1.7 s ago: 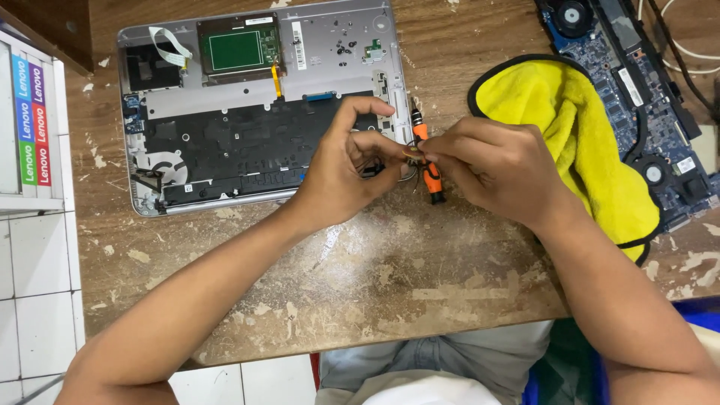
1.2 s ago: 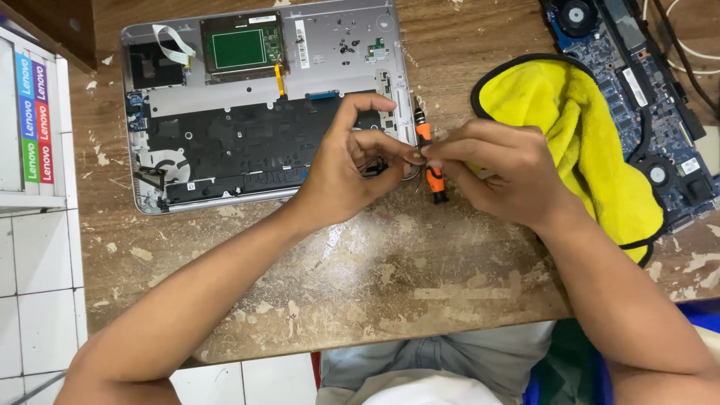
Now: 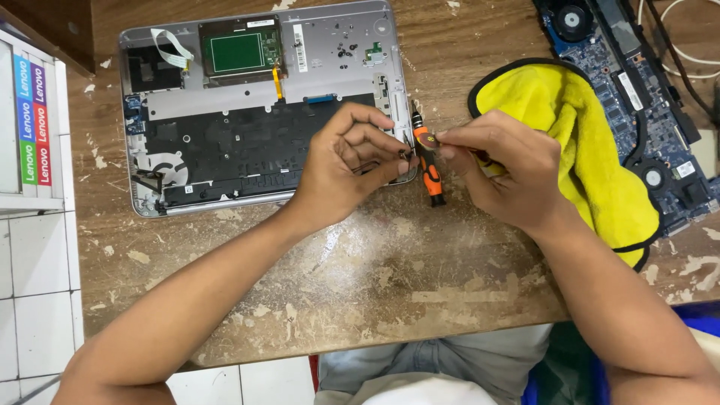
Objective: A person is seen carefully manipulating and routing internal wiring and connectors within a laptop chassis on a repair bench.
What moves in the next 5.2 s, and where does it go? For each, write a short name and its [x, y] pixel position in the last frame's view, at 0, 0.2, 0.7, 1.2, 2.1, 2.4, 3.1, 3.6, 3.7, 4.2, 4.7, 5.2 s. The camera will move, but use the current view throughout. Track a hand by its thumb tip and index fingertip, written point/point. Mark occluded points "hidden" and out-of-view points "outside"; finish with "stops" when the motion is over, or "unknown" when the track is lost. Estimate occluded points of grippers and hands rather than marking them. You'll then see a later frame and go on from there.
small yellow-handled brush: [430, 141] [425, 143] [409, 157] [403, 171] [427, 155] [429, 151] [421, 150] [417, 161] [412, 164] [405, 179] [413, 156] [409, 168]
left hand: [408, 163]/[391, 121] [405, 162]/[388, 129] [406, 165]/[399, 134] [410, 185]/[405, 119] [407, 165]/[406, 144] [406, 165]/[400, 147] [409, 173]/[389, 148] [414, 179]/[393, 139] [411, 180]/[391, 138] [406, 174]/[385, 133] [413, 176]/[390, 129] [410, 174]/[385, 126]
right hand: [438, 145]/[433, 140] [434, 147]/[429, 141] [421, 157]/[415, 159] [421, 167]/[414, 177] [432, 158]/[429, 156] [437, 152]/[431, 152] [432, 151]/[425, 151] [430, 161]/[422, 162] [428, 164]/[417, 167] [419, 175]/[410, 181] [428, 158]/[419, 164] [424, 167]/[416, 171]

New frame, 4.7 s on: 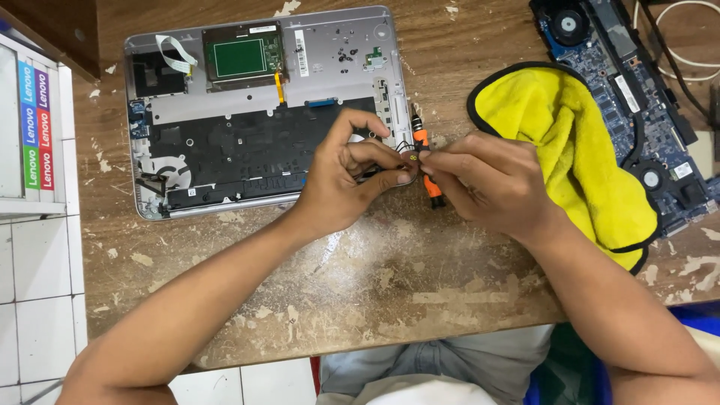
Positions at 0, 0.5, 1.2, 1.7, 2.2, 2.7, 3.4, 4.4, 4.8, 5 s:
small yellow-handled brush: [413, 159] [409, 170] [420, 144] [422, 144] [436, 133] [408, 166] [416, 163] [410, 163] [454, 188] [460, 196]
short black cable with power jack: [402, 153] [401, 153] [402, 156] [404, 158] [403, 155] [377, 173] [378, 171] [397, 159] [404, 160] [403, 161]
left hand: [413, 179]/[390, 132] [410, 176]/[385, 129] [407, 176]/[384, 130] [407, 173]/[386, 130] [406, 173]/[386, 129] [410, 185]/[394, 141] [412, 179]/[394, 134] [413, 180]/[403, 162] [416, 184]/[409, 167] [414, 180]/[404, 159]
right hand: [427, 161]/[418, 167] [424, 169]/[415, 173] [431, 148]/[424, 149] [432, 148]/[425, 146] [445, 139]/[438, 136] [427, 161]/[420, 168] [432, 162]/[424, 169] [417, 168]/[414, 164] [436, 149]/[440, 143] [444, 151]/[451, 145]

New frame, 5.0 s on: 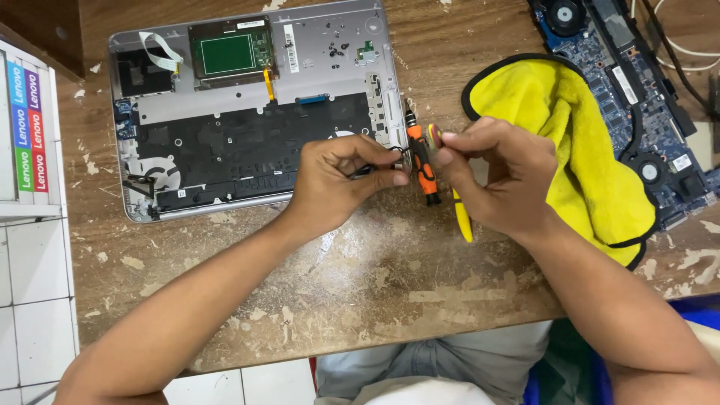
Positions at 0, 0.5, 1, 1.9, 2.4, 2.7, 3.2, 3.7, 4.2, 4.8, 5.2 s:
small yellow-handled brush: [454, 194] [413, 184] [411, 171] [410, 176] [407, 174] [403, 174] [403, 169] [402, 170] [417, 162] [408, 166] [412, 152]
short black cable with power jack: [396, 159] [395, 165] [398, 161] [368, 170] [389, 162] [394, 156] stops
left hand: [407, 178]/[397, 157] [408, 190]/[397, 158] [412, 203]/[404, 189] [399, 177]/[399, 150] [395, 172]/[397, 153] [397, 177]/[398, 162] [404, 179]/[379, 123] [403, 182]/[380, 120] [401, 178]/[381, 116] [401, 179]/[385, 116] [400, 177]/[387, 118]
right hand: [437, 148]/[444, 141] [420, 186]/[425, 197] [415, 172]/[417, 183] [417, 180]/[416, 181] [417, 175]/[410, 170] [412, 174]/[405, 171] [411, 168]/[406, 168] [414, 169]/[405, 168] [431, 163]/[422, 157] [417, 162]/[414, 161] [423, 154]/[418, 150]

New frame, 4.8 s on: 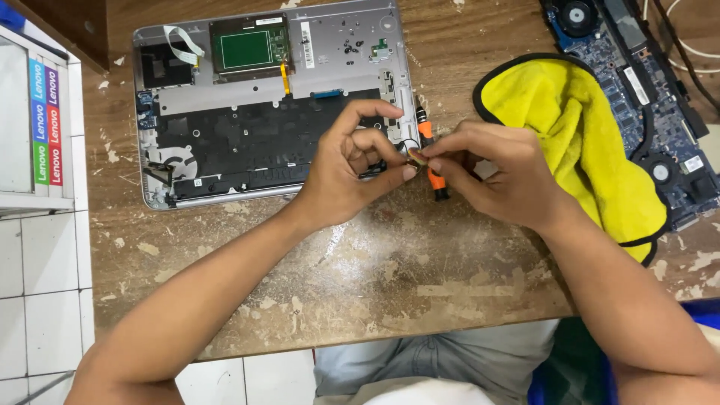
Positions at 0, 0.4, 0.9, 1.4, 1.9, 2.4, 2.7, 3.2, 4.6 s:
small yellow-handled brush: [420, 160] [424, 146] [422, 158] [414, 159] [417, 157] [421, 152] [413, 157] [431, 150] [418, 165]
short black cable with power jack: [407, 150] [405, 148] [376, 162] [378, 165] [382, 164] [407, 146] [407, 149] [380, 172] [382, 168]
left hand: [413, 173]/[398, 111] [411, 170]/[400, 112] [410, 165]/[408, 146] [413, 173]/[414, 125] [412, 172]/[408, 112] [409, 166]/[402, 105] [412, 175]/[406, 111] [410, 180]/[406, 113] [411, 176]/[392, 85]

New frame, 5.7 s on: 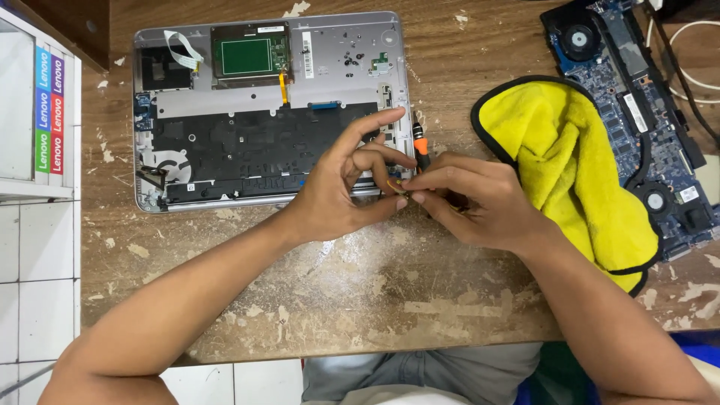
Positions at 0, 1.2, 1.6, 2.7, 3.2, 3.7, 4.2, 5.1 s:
small yellow-handled brush: [399, 188] [413, 166] [414, 163] [438, 197] [441, 192] [442, 204] [445, 189] [443, 191]
short black cable with power jack: [382, 194] [396, 162] [389, 169] [368, 186] [371, 183] [371, 181] [371, 180] [397, 177]
left hand: [407, 206]/[399, 112] [393, 173]/[371, 92] [392, 180]/[373, 110] [401, 195]/[391, 117] [400, 188]/[382, 98] [400, 189]/[382, 98] [396, 185]/[384, 108] [396, 180]/[389, 110]
right hand: [411, 187]/[399, 187] [425, 171]/[417, 170] [425, 170]/[421, 169] [421, 191]/[417, 193] [420, 182]/[419, 188] [418, 192]/[416, 200] [427, 175]/[422, 184] [418, 178]/[423, 188]

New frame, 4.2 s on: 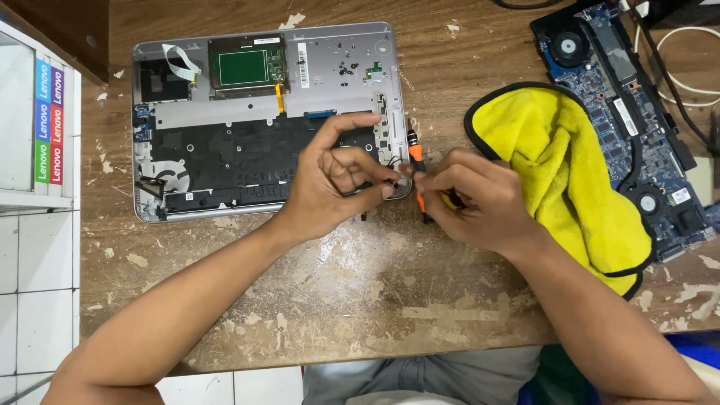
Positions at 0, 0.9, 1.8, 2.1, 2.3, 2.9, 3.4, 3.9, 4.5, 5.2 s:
small yellow-handled brush: [440, 195] [438, 196] [414, 178] [415, 167] [420, 164] [419, 164] [422, 168] [418, 165] [405, 182] [397, 177]
short black cable with power jack: [367, 187] [392, 183] [392, 175] [396, 177] [384, 191] [389, 196] [407, 195] [405, 189] [409, 201] [401, 195]
left hand: [392, 192]/[378, 116] [392, 186]/[383, 118] [392, 187]/[383, 123] [398, 191]/[387, 123] [387, 174]/[391, 127] [396, 190]/[405, 165] [399, 195]/[410, 170] [398, 188]/[410, 166] [393, 189]/[403, 165] [393, 182]/[401, 160]
right hand: [422, 181]/[417, 190] [413, 184]/[418, 194] [418, 186]/[399, 193] [417, 177]/[400, 186] [414, 174]/[402, 183] [410, 178]/[404, 181] [415, 177]/[399, 179] [426, 172]/[399, 179] [421, 190]/[417, 179] [414, 182]/[406, 184]

